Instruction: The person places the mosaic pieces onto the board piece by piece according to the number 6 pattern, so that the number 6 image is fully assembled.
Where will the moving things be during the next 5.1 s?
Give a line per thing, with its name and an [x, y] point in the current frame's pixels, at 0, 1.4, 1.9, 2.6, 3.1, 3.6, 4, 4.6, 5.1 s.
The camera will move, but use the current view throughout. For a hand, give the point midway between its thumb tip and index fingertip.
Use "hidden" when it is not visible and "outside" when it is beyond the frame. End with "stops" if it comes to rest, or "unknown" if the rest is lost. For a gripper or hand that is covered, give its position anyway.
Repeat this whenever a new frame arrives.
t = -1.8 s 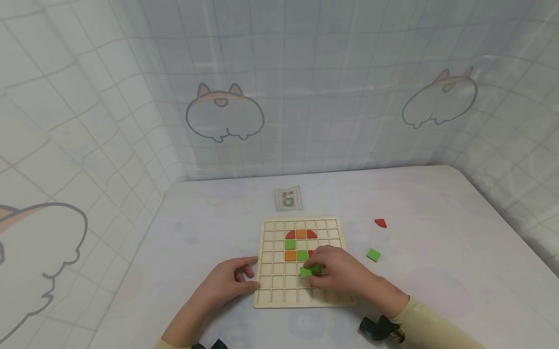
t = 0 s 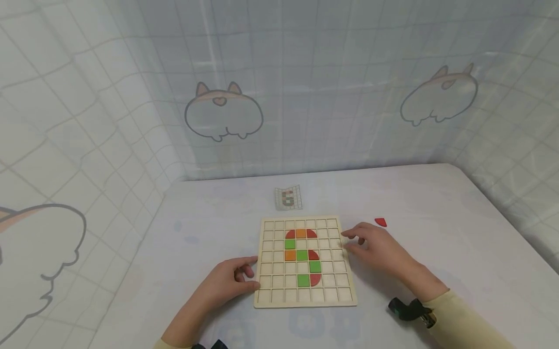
red quarter-circle mosaic tile: [381, 222] [376, 225] [376, 226] [376, 227] [361, 232] [332, 246] [310, 259] [290, 275] [291, 281]
right hand: [338, 244] [371, 229] [369, 230] [370, 232] [356, 237] [323, 251] [301, 266] [280, 281] [280, 287]

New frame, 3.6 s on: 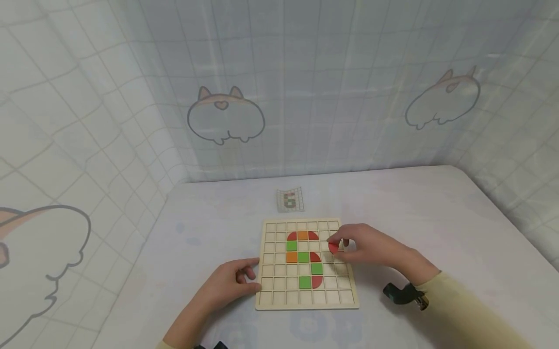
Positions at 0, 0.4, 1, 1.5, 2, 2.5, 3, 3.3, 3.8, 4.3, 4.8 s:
red quarter-circle mosaic tile: [334, 247] [311, 261] [292, 277] [292, 282] stops
right hand: [325, 253] [302, 267] [281, 282] [282, 289] [281, 289] [281, 289] [299, 265] [320, 257] [348, 257] [365, 257] [368, 260]

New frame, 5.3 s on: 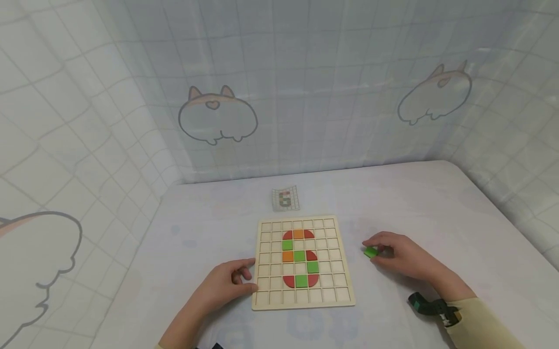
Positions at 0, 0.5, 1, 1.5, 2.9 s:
green square mosaic tile: [370, 252] [356, 249] [320, 255] [298, 264] hidden
right hand: [363, 256] [348, 254] [311, 261] [288, 270] unknown

